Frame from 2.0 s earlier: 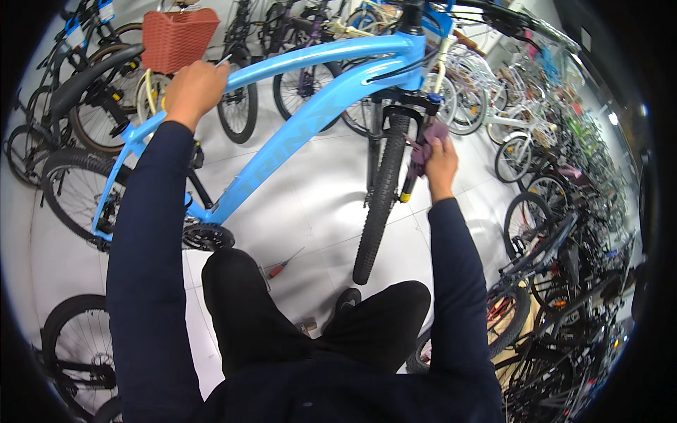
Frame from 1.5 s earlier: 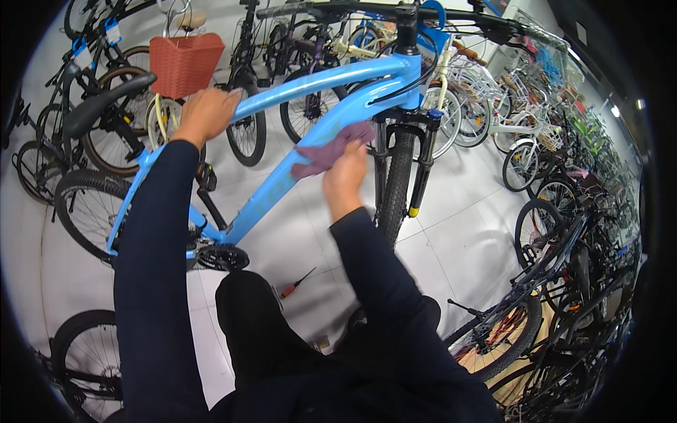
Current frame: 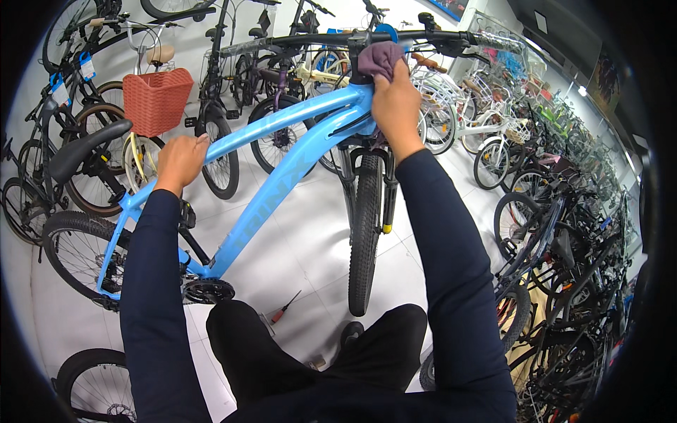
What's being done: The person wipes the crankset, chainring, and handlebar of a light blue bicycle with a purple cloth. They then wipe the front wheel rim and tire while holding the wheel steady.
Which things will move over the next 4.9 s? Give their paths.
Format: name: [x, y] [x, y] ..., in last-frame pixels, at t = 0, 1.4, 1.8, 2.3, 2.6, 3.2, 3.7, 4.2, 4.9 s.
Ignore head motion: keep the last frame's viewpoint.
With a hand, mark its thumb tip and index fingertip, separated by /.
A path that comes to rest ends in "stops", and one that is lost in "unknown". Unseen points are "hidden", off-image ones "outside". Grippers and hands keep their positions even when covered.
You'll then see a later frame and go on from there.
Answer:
purple cloth: [379, 59] [396, 185] [391, 199] [361, 274] [346, 299] [368, 140] [278, 145] [303, 134] [384, 52]
light blue mountain bike: [296, 161] [295, 157] [291, 163] [284, 156] [278, 157] [291, 168] [311, 146] [323, 15] [323, 15]
left hand: [207, 138]/[196, 152] [196, 147]/[195, 151] [190, 150]/[197, 139] [190, 137]/[189, 144] [183, 140]/[183, 139] [191, 148]/[181, 167] [193, 178]/[183, 194] [282, 120]/[298, 125] [364, 8]/[369, 21]
right hand: [375, 82]/[381, 74] [407, 186]/[407, 182] [391, 197]/[388, 198] [357, 288]/[358, 288] [343, 305]/[346, 308] [362, 155]/[365, 136] [287, 168]/[279, 148] [314, 165]/[323, 122] [439, 121]/[423, 113]

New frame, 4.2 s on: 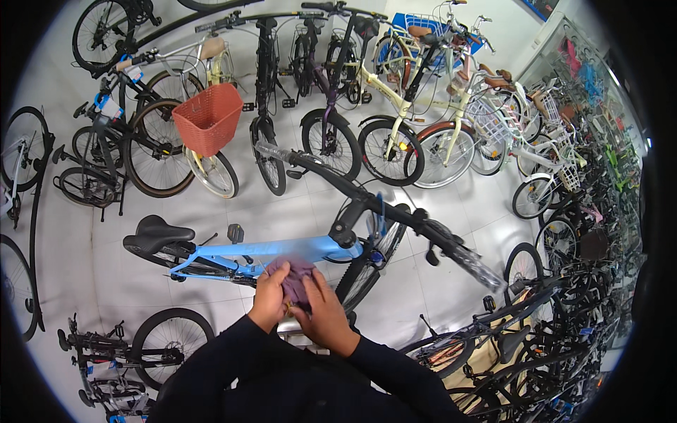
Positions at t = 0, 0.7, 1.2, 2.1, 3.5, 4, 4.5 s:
purple cloth: [294, 280] [361, 235] [323, 175] [304, 161] [352, 194] [350, 189] [362, 194]
yellow-handled hex key: hidden [387, 287] [486, 240] [477, 231] [469, 227] [464, 226] [465, 223]
light blue mountain bike: [296, 250] [296, 250] [305, 237] [295, 245] [323, 249] [335, 253] [333, 257]
left hand: [286, 262]/[298, 260] [342, 215]/[356, 204] [345, 198]/[349, 189] [295, 140]/[292, 145] [356, 211]/[366, 197] [365, 206]/[374, 197] [356, 206]/[366, 194]
right hand: [291, 309]/[306, 275] [383, 289]/[385, 269] [486, 246]/[490, 252] [477, 245]/[482, 254] [468, 241]/[472, 249] [465, 240]/[468, 247] [464, 238]/[467, 242]

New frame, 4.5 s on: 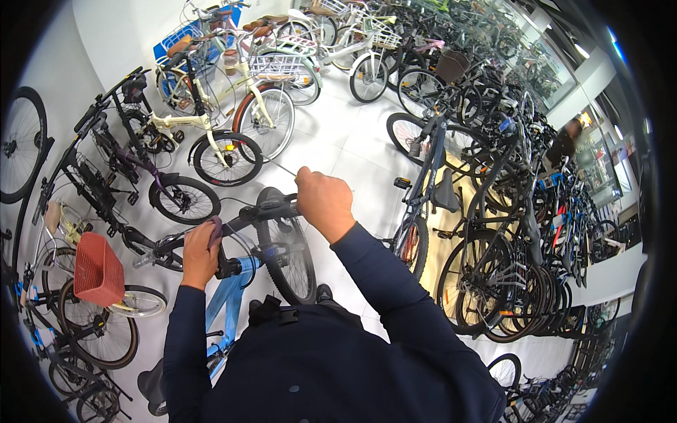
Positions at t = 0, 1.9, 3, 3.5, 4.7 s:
purple cloth: [213, 228] [192, 235] [189, 236] stops
yellow-handled hex key: [292, 174] [288, 174] [288, 173] [287, 173] [306, 167]
light blue mountain bike: [230, 291] [231, 287] [231, 285] [229, 287] [201, 303]
left hand: [218, 239]/[215, 226] [198, 235]/[197, 227] [198, 232]/[200, 227] [190, 237]/[191, 231] [184, 243]/[182, 236]
right hand: [302, 184]/[308, 184] [302, 186]/[305, 187] [302, 186]/[305, 187] [300, 185]/[304, 185] [310, 174]/[321, 176]

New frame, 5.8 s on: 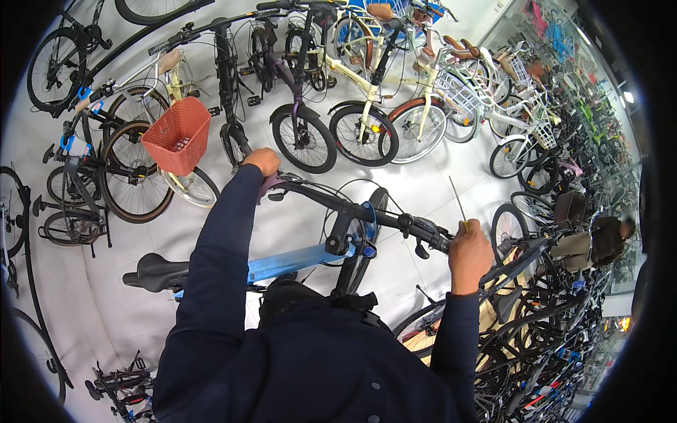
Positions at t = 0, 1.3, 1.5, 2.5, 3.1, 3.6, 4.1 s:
purple cloth: [269, 184] [312, 209] [304, 202] [324, 208] [316, 221] [342, 200] [334, 211]
light blue mountain bike: [286, 262] [303, 259] [300, 259] [312, 258] [312, 262] [318, 261] [281, 267]
left hand: [275, 166]/[270, 165] [302, 198]/[308, 189] [284, 195]/[287, 186] [324, 212]/[328, 208] [319, 235]/[320, 223] [347, 221]/[359, 201] [332, 243]/[340, 220]

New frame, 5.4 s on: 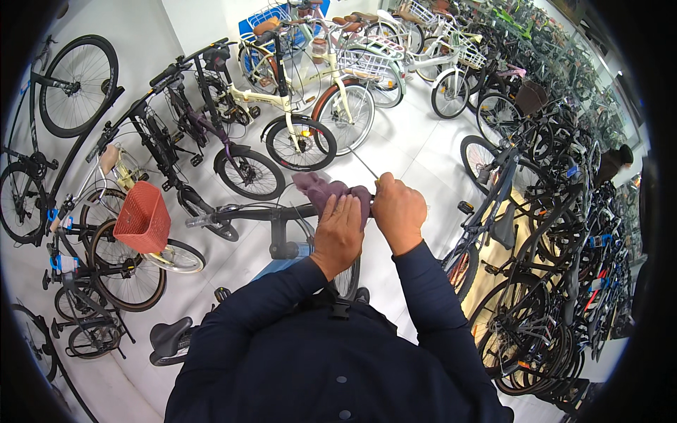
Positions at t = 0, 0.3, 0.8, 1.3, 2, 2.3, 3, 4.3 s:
purple cloth: [332, 196] [344, 217] [324, 209] [320, 212] [299, 197] [324, 182] [354, 193] [339, 272]
yellow-handled hex key: [373, 174] [373, 173] [373, 174] [365, 180] [357, 168] [375, 168] [416, 169] [344, 279]
light blue mountain bike: [273, 271] [271, 274] [266, 267] [304, 262] [301, 275] [305, 275] [307, 266] [265, 280]
left hand: [359, 226]/[355, 199] [353, 246]/[356, 222] [331, 226]/[325, 201] [312, 224]/[307, 194] [291, 190]/[302, 184] [316, 188]/[320, 182] [349, 199]/[354, 190] [336, 254]/[347, 251]
right hand: [382, 188]/[386, 193] [379, 184]/[387, 190] [379, 185]/[387, 191] [377, 189]/[379, 192] [367, 185]/[369, 186] [366, 185]/[369, 186] [414, 176]/[420, 182] [335, 283]/[337, 278]

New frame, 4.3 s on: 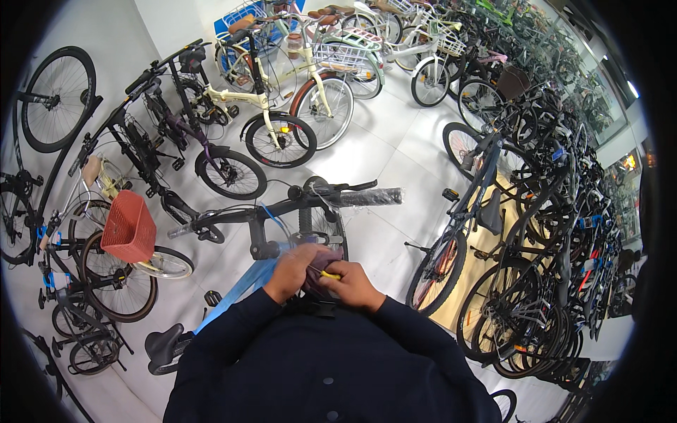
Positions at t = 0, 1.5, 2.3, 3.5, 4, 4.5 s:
purple cloth: [323, 269] [336, 222] [342, 221] [348, 221] [345, 224] [352, 226]
yellow-handled hex key: [329, 275] hidden [87, 255] [128, 257] hidden hidden
left hand: [317, 251]/[329, 247] [304, 212]/[301, 207] unknown
right hand: [320, 280]/[322, 275] [364, 204]/[356, 212] [375, 209]/[368, 211] [378, 210]/[371, 206] [375, 209]/[364, 202] [375, 215]/[371, 213]

